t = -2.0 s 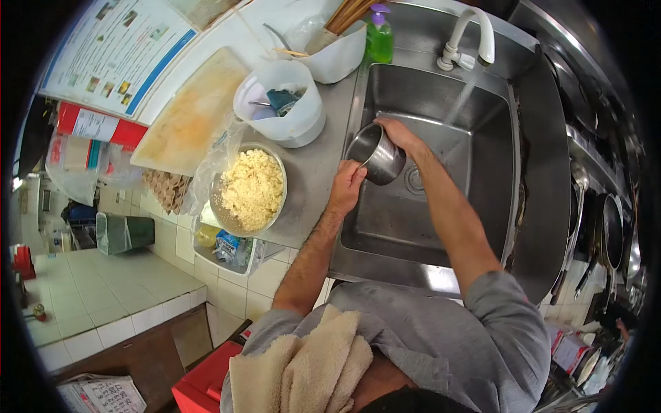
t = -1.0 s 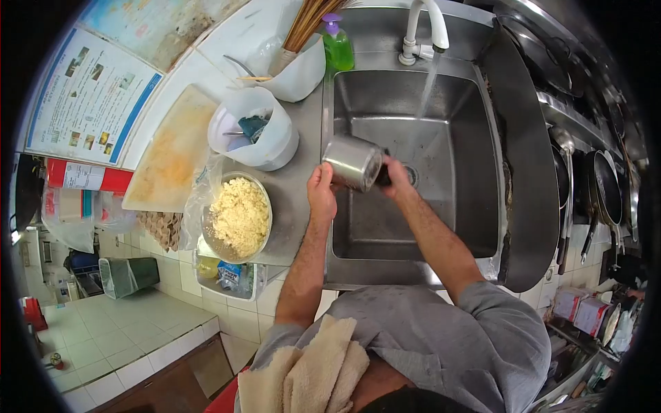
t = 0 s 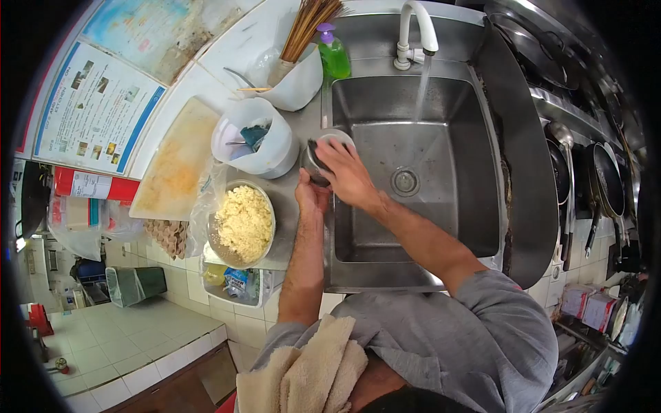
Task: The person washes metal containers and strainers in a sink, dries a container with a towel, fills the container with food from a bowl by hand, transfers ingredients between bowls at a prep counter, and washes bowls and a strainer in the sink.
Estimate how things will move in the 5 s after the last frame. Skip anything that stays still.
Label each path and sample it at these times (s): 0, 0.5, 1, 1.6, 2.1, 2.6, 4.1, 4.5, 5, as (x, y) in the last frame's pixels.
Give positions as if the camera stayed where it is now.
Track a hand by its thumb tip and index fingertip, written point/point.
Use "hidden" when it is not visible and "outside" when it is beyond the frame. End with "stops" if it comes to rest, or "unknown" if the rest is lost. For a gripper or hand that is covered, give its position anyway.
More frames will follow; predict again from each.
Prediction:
stainless steel cup: (327, 155) (329, 159) (321, 160) (326, 157) (329, 156) (318, 159) (319, 159) (323, 162) (346, 169)
black scouring pad: (316, 155) (351, 157) (320, 132) (326, 167) (332, 159) (312, 138) (319, 141) (348, 131) (384, 120)
left hand: (299, 169)/(315, 160) (301, 167)/(315, 160) (299, 166)/(316, 159) (297, 168)/(309, 160) (301, 165)/(316, 159) (300, 164)/(314, 159) (298, 166)/(309, 160) (301, 163)/(313, 158) (344, 158)/(334, 164)
right hand: (323, 173)/(320, 152) (351, 166)/(348, 145) (322, 149)/(323, 126) (331, 185)/(324, 170) (344, 173)/(335, 164) (320, 156)/(319, 150) (324, 163)/(322, 151) (315, 135)/(319, 128) (386, 110)/(385, 107)

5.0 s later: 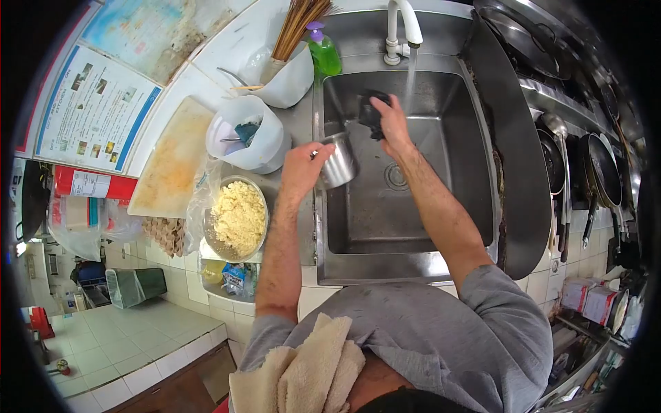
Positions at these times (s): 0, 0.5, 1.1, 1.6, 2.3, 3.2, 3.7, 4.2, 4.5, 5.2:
stainless steel cup: (335, 161) (314, 177) (317, 162) (305, 172) (305, 169) (309, 163) (305, 162) (308, 169) (312, 164) (314, 163)
black scouring pad: (372, 113) hidden hidden hidden hidden hidden hidden hidden (328, 185) (320, 142)
left hand: (333, 150)/(324, 157) (315, 161)/(312, 153) (314, 157)/(312, 146) (304, 159)/(303, 158) (298, 157)/(298, 149) (307, 150)/(308, 145) (303, 152)/(305, 145) (307, 154)/(306, 151) (304, 146)/(304, 143) (304, 146)/(305, 141)
right hand: (374, 103)/(373, 100) (302, 184)/(297, 176) (306, 164)/(303, 162) (302, 165)/(297, 167) (301, 155)/(290, 158) (301, 169)/(300, 165) (297, 179)/(295, 175) (302, 182)/(298, 178) (316, 175)/(311, 174) (315, 145)/(316, 137)

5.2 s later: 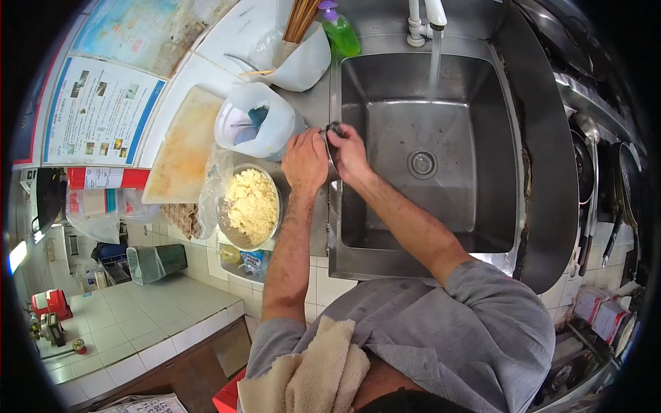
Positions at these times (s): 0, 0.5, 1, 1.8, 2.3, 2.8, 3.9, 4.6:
stainless steel cup: (326, 155) (324, 159) (319, 166) (324, 162) (345, 159) (334, 175) (381, 148) (396, 171)
black scouring pad: (335, 131) hidden hidden hidden (362, 139) (338, 154) (400, 177) (419, 144)
left hand: (316, 137)/(318, 131) (313, 142)/(317, 137) (317, 168)/(314, 157) (330, 149)/(324, 140) (315, 126)/(318, 144) (304, 145)/(314, 160) (394, 166)/(389, 164) (414, 188)/(405, 185)
right hand: (328, 135)/(330, 125) (308, 167)/(301, 163) (308, 179)/(306, 173) (318, 168)/(311, 160) (361, 142)/(366, 135) (335, 163)/(342, 151) (412, 141)/(389, 141) (416, 130)/(402, 141)

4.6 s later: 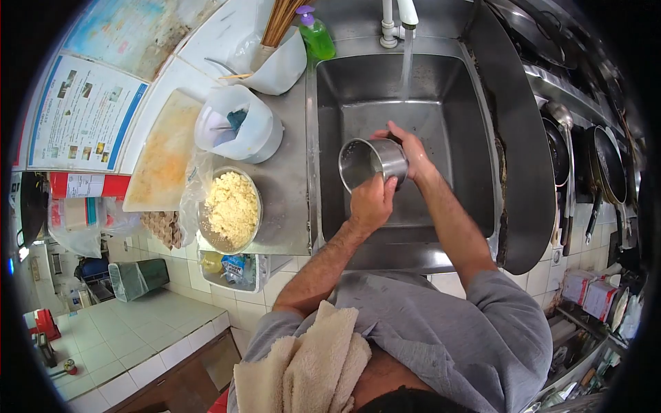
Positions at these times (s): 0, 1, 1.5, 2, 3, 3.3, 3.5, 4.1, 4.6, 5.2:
stainless steel cup: (373, 164) (363, 193) (381, 200) (376, 198) (420, 80) (412, 92) (417, 96) (407, 102) (412, 81) (395, 119)
black scouring pad: (395, 138) (244, 70) (237, 114) stops
left hand: (392, 178)/(383, 177) (366, 189)/(367, 187) (391, 216)/(385, 213) (385, 202)/(380, 203) (426, 76)/(432, 69) (423, 75)/(419, 68) (420, 84)/(413, 75) (401, 79)/(399, 72) (415, 101)/(405, 84) (324, 164)/(294, 153)
right hand: (391, 125)/(377, 136) (238, 53)/(236, 37) (298, 246)/(283, 242) (336, 98)/(336, 90) (414, 96)/(411, 91) (420, 92)/(417, 79) (420, 79)/(414, 71) (410, 88)/(415, 87) (418, 92)/(413, 90) (407, 120)/(406, 116)

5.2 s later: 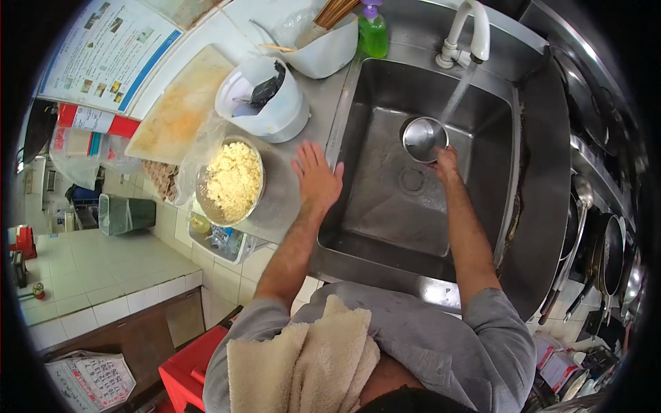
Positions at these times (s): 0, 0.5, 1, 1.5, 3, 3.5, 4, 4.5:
stainless steel cup: (424, 139) (431, 129) (454, 126) (451, 133) (453, 137) (450, 112) (436, 104) (431, 175)
left hand: (339, 165)/(313, 144) (385, 120)/(393, 102) (461, 132)/(456, 102) (447, 110)/(442, 109) (457, 116)/(451, 111) (467, 126)/(466, 123) (429, 127)/(422, 110) (411, 160)/(413, 176)
right hand: (435, 145)/(436, 140) (436, 145)/(436, 138) (458, 131)/(458, 124) (437, 136)/(439, 134) (461, 121)/(467, 118) (444, 133)/(444, 129) (455, 112)/(456, 112) (464, 60)/(474, 51)

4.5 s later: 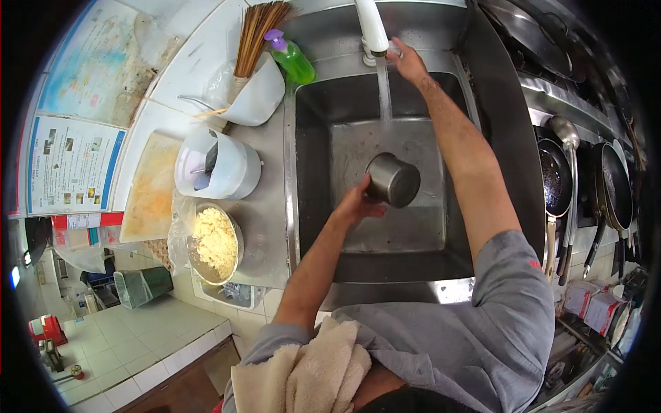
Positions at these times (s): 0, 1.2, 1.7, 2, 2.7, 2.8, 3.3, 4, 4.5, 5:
stainless steel cup: (393, 180) (283, 265) (287, 264) (287, 265) (287, 264) (287, 264) (287, 263) (287, 263) (288, 261) (285, 258)
left hand: (366, 173)/(377, 186) (275, 295)/(266, 282) (277, 293)/(276, 283) stops
right hand: (387, 50)/(394, 36) (380, 187)/(381, 183) (293, 154)/(303, 144) (322, 211)/(326, 212) (320, 140)/(319, 137) (303, 128)/(308, 123) (335, 217)/(337, 219) (313, 226)/(310, 230) (393, 172)/(394, 166) (387, 195)/(376, 177)

